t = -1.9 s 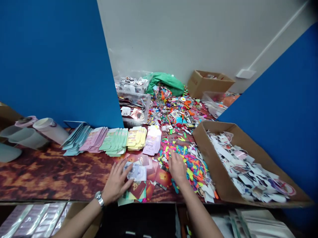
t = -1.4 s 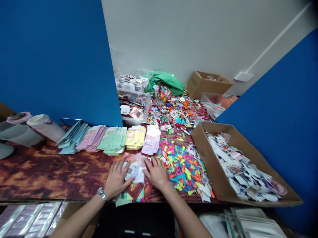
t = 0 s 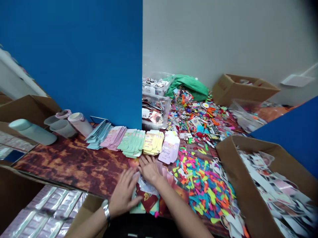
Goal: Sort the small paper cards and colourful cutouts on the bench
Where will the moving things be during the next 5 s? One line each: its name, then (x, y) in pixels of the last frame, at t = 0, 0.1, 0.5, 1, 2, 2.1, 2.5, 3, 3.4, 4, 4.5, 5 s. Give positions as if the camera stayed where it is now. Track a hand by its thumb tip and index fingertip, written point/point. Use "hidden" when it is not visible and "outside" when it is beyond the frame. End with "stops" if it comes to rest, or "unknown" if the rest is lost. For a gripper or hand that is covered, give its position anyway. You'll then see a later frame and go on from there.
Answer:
white picture cards: (146, 185) (146, 183) (149, 186) (144, 184) (147, 176) (148, 178) stops
red paper cards: (161, 188) (166, 175) (164, 173) (162, 174) (152, 188) (152, 192) (151, 191) (152, 191) (154, 191) (168, 184) stops
left hand: (140, 194)/(141, 174) (142, 210)/(149, 194) (144, 197)/(153, 193) (146, 210)/(154, 194) (143, 198)/(152, 187) (140, 188)/(145, 174) (144, 190)/(141, 167) (145, 188)/(147, 170) stops
right hand: (138, 164)/(138, 158) (138, 165)/(138, 160) (137, 168)/(137, 160) (134, 174)/(135, 167) (153, 182)/(152, 172) (155, 184)/(154, 174) (157, 186)/(156, 174) (152, 186)/(152, 173) (160, 187)/(159, 174) (187, 178)/(182, 173) (186, 174)/(183, 167) (156, 216)/(154, 216)

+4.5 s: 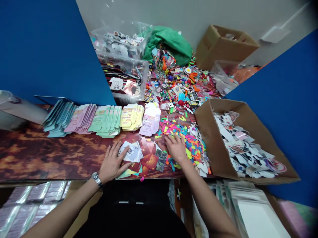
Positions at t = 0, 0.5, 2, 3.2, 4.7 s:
white picture cards: (132, 152) (132, 152) (132, 153) (134, 154) (140, 155)
pile of neon cutouts: (181, 144) (182, 146) (184, 144) (191, 145) (188, 124)
left hand: (129, 162)/(129, 147) (129, 161)/(129, 147) (130, 163)/(135, 152) (130, 163)/(135, 152) (136, 163)/(141, 150)
right hand: (167, 142)/(164, 137) (141, 182)/(139, 182) (167, 160)/(162, 157) (161, 128)/(160, 122) (151, 128)/(151, 116)

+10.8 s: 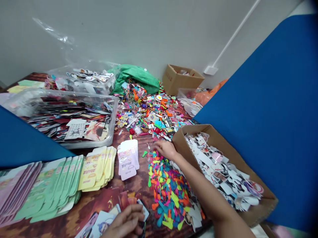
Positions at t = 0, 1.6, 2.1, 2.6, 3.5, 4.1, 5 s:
pile of neon cutouts: (168, 190) (172, 194) (167, 194) (170, 195) (170, 201) (169, 198) (163, 192)
left hand: (137, 216)/(142, 209) (165, 185)/(161, 173) (163, 166)/(160, 156) (161, 180)/(160, 172) (163, 190)/(162, 179) (156, 197)/(158, 184) unknown
right hand: (156, 146)/(154, 144) (165, 157)/(166, 160) (172, 171)/(166, 168) (166, 156)/(163, 154) (169, 164)/(167, 158) (170, 141)/(166, 138) (155, 140)/(151, 141)

